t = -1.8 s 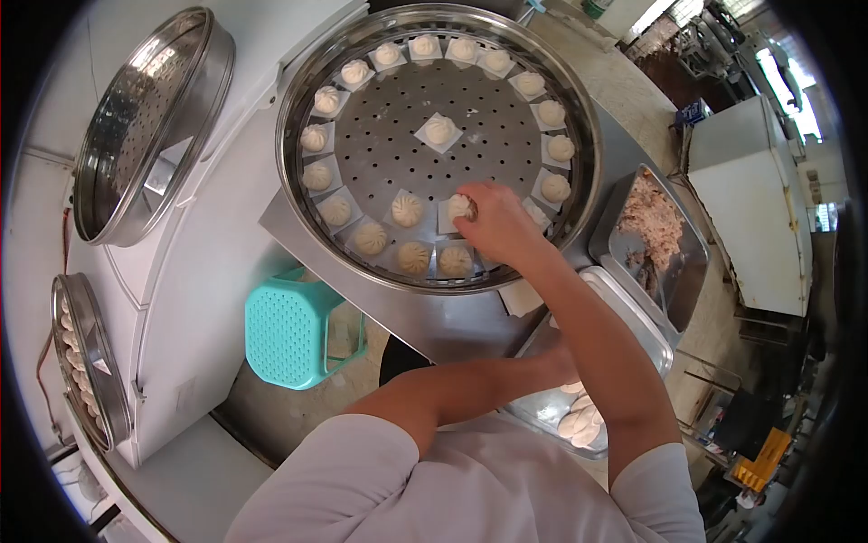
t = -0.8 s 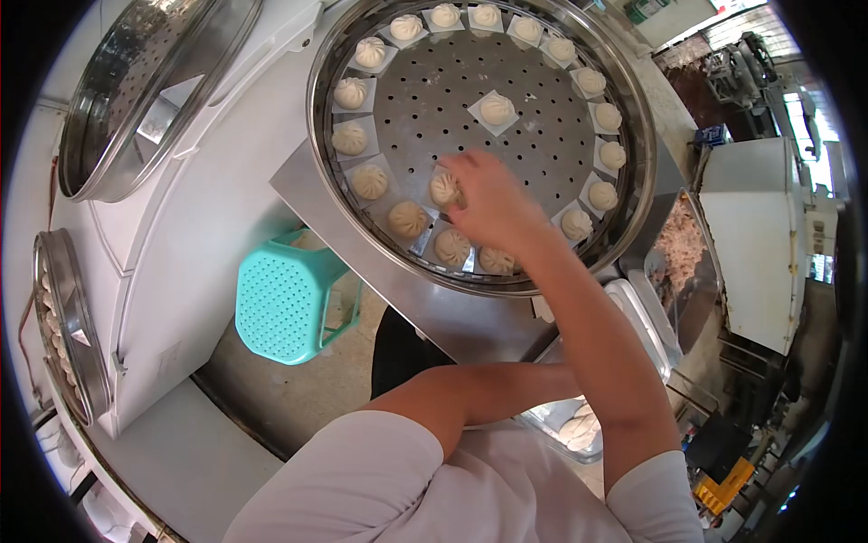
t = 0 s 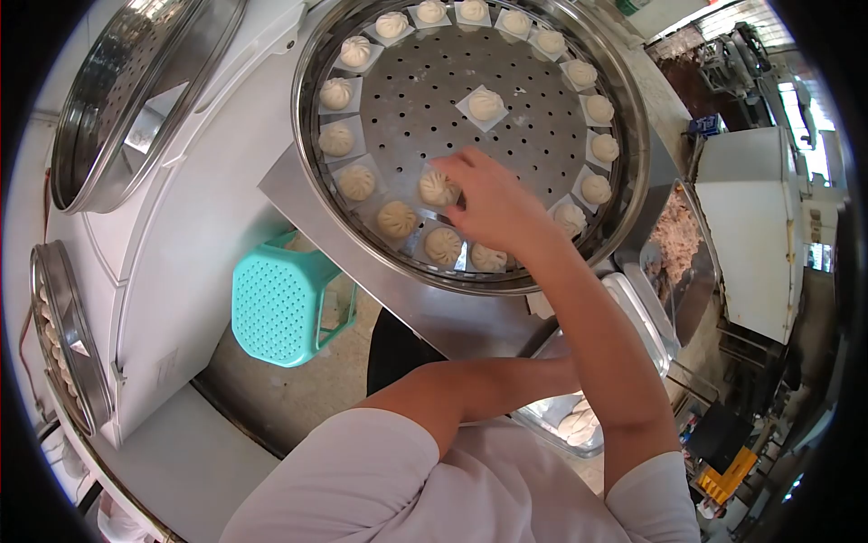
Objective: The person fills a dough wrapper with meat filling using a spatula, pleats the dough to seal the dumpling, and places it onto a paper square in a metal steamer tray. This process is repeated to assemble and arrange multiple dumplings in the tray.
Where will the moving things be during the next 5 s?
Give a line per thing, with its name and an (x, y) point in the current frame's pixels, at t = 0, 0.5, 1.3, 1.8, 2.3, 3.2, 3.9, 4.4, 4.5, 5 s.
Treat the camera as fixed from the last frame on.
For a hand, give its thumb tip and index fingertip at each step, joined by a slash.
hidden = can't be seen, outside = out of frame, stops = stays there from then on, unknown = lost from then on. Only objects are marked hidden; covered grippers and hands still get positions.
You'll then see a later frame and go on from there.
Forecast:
round dough wrapper: hidden hidden hidden (621, 381) (615, 384) (626, 335) stops
round dough wrapper: hidden hidden hidden hidden hidden (612, 405) (609, 420) (607, 433) (606, 431) (618, 426)
left hand: (615, 351)/(630, 350) (619, 349)/(634, 349) (623, 343)/(626, 351) (603, 368)/(614, 346) (605, 370)/(617, 356) (556, 389)/(567, 381) (584, 398)/(586, 386) (611, 431)/(605, 422) (610, 429)/(604, 422) (622, 423)/(610, 416)
right hand: (458, 206)/(443, 172) (469, 196)/(457, 161) (497, 217)/(487, 188) (670, 350)/(680, 338) (617, 386)/(621, 378) (613, 405)/(626, 391) (615, 420)/(622, 411) (625, 433)/(621, 427) (627, 429)/(620, 426) (632, 430)/(634, 413)

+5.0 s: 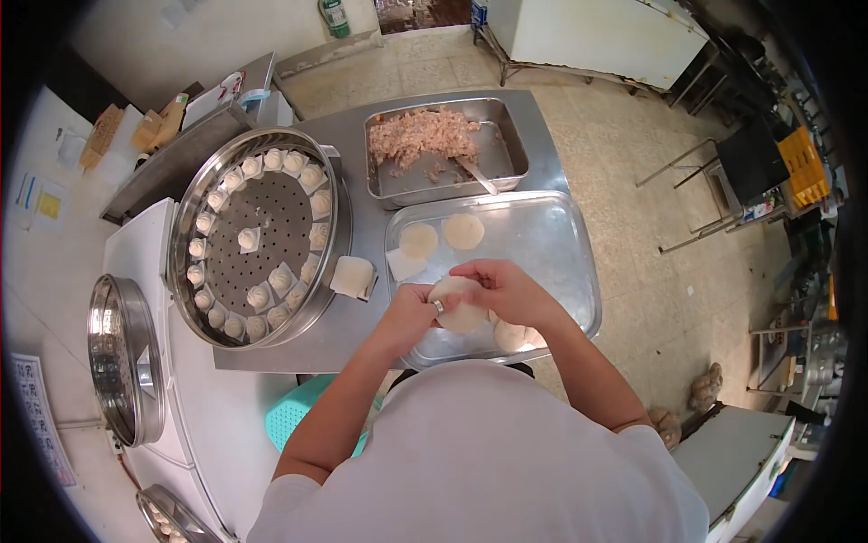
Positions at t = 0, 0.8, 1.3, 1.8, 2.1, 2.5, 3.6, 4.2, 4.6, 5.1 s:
round dough wrapper: (458, 303) (494, 277) (494, 284) (432, 270) (412, 267) (399, 258) (388, 272) (383, 263) (382, 256) (379, 231)
flat metal spatula: (477, 174) (477, 174) (477, 174) (472, 171) (475, 179) (479, 149) (437, 144) (437, 159) (414, 181) (417, 169)
left hand: (456, 297)/(460, 301) (497, 269)/(497, 271) (488, 271)/(490, 278) (429, 262)/(439, 260) (410, 257)/(416, 254) (403, 257)/(405, 247) (376, 255)/(397, 255) (373, 247)/(396, 247) (372, 241)/(395, 241) (359, 215)/(384, 213)
right hand: (464, 293)/(453, 280) (513, 281)/(513, 283) (503, 263)/(502, 278) (464, 176)/(477, 166) (463, 187)/(471, 176) (491, 149)/(490, 150) (447, 150)/(437, 146) (458, 161)/(455, 157) (436, 175)/(435, 177) (442, 166)/(438, 165)

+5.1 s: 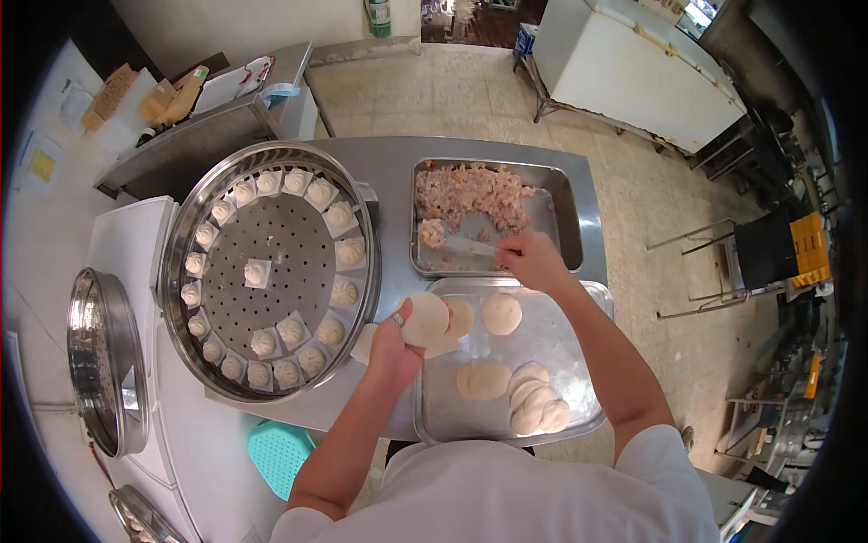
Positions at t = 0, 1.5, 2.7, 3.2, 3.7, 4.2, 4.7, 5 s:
round dough wrapper: (423, 319) (456, 264) (436, 301) (460, 326) (516, 357) (532, 380) (485, 347) (464, 295)
flat metal spatula: (472, 247) (500, 278) (540, 266) (527, 255) (546, 272) (546, 272) (529, 255) (538, 236)
left hand: (403, 298)/(431, 297) (426, 242)/(457, 240) (434, 289)/(447, 280) (461, 316)/(471, 308) (523, 354)/(528, 341) (543, 379)/(537, 361) (480, 339)/(486, 325) (457, 285)/(467, 276)
right hand: (504, 255)/(498, 251) (544, 312)/(531, 293) (581, 302)/(574, 286) (539, 283)/(543, 275) (531, 367)/(522, 378) (581, 368)/(577, 363) (541, 276)/(540, 271) (564, 273)/(558, 262)

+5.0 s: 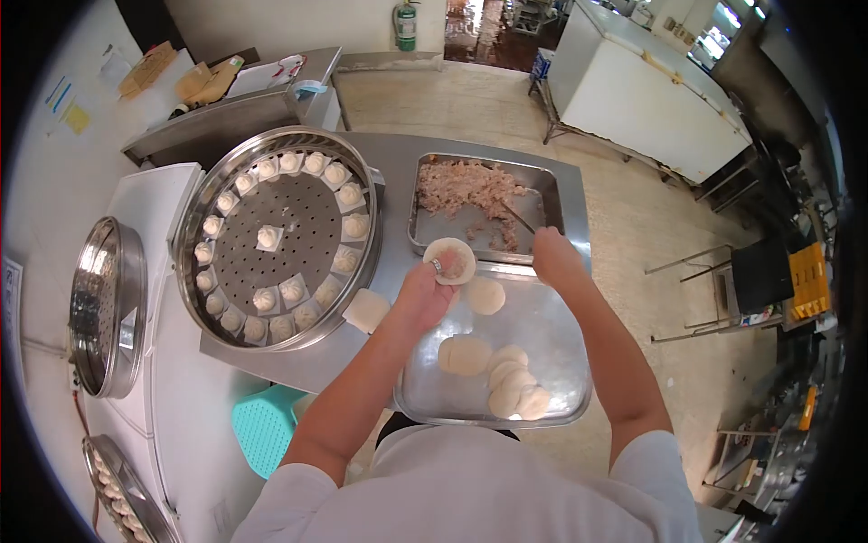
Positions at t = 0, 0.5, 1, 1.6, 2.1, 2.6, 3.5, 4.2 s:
round dough wrapper: (449, 262) (468, 233) (456, 231) (432, 244) (420, 282) (453, 337) (517, 440) (458, 445)
flat metal spatula: (521, 220) (493, 251) (512, 253) (521, 260) (522, 248) stops
left hand: (443, 250)/(453, 247) (457, 219)/(469, 217) (445, 222)/(451, 217) (440, 243)/(441, 234) (415, 274)/(431, 265) (460, 340)/(463, 326) (525, 442)/(523, 424) (466, 453)/(474, 429)
right hand: (542, 253)/(538, 244) (528, 305)/(522, 278) (520, 288)/(513, 283) (555, 284)/(550, 274) (522, 268)/(525, 260) (469, 349)/(462, 359) (543, 440)/(535, 441) (487, 449)/(482, 442)

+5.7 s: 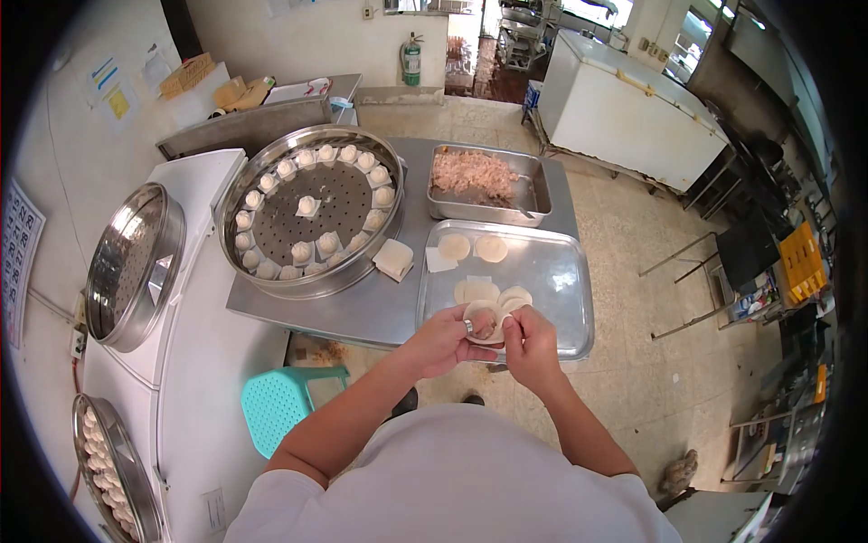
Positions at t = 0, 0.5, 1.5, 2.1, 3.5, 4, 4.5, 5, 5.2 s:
round dough wrapper: (484, 323) (483, 329) (475, 337) (466, 319) (459, 313) (460, 309) (458, 300) (454, 294) (450, 290)
left hand: (488, 316)/(498, 316) (493, 326)/(494, 329) (483, 340)/(487, 340) (450, 283)/(474, 303) (441, 270)/(467, 310) (438, 270)/(465, 307) (432, 247)/(463, 301) (419, 243)/(464, 287) (415, 229)/(464, 282)
right hand: (508, 320)/(510, 326) (503, 329)/(507, 326) (493, 333)/(494, 329) (474, 321)/(474, 323) (471, 316)/(472, 311) (475, 312)/(474, 309) (477, 301)/(474, 295) (477, 294)/(471, 289) (474, 291)/(467, 282)

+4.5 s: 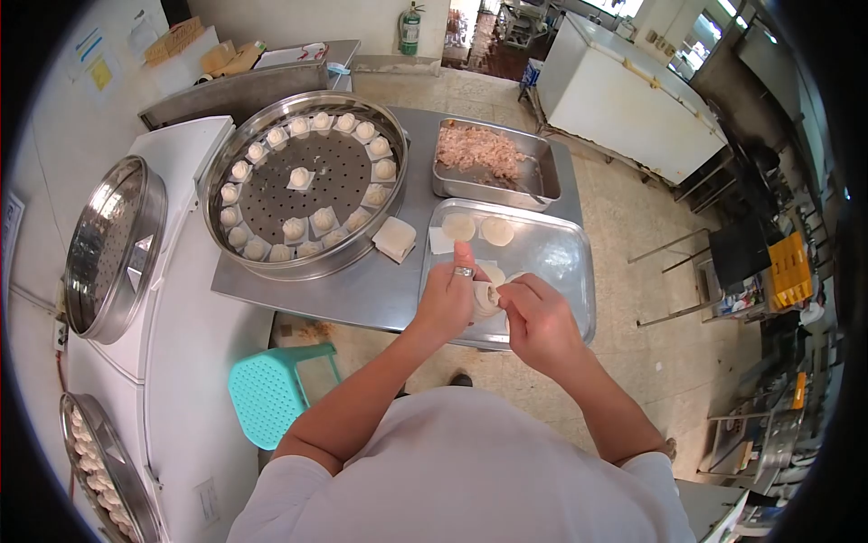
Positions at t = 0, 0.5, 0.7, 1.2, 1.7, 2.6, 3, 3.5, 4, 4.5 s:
round dough wrapper: (486, 297) (483, 291) (481, 288) (474, 291) (473, 296) (480, 305) (483, 305) (485, 309) (490, 313) (498, 317)
left hand: (460, 239)/(486, 296) (449, 234)/(487, 282) (447, 219)/(491, 277) (438, 212)/(493, 273) (441, 222)/(481, 292) (447, 242)/(492, 296) (449, 243)/(492, 297) (447, 244)/(498, 295) (460, 249)/(502, 303) (465, 249)/(507, 306)

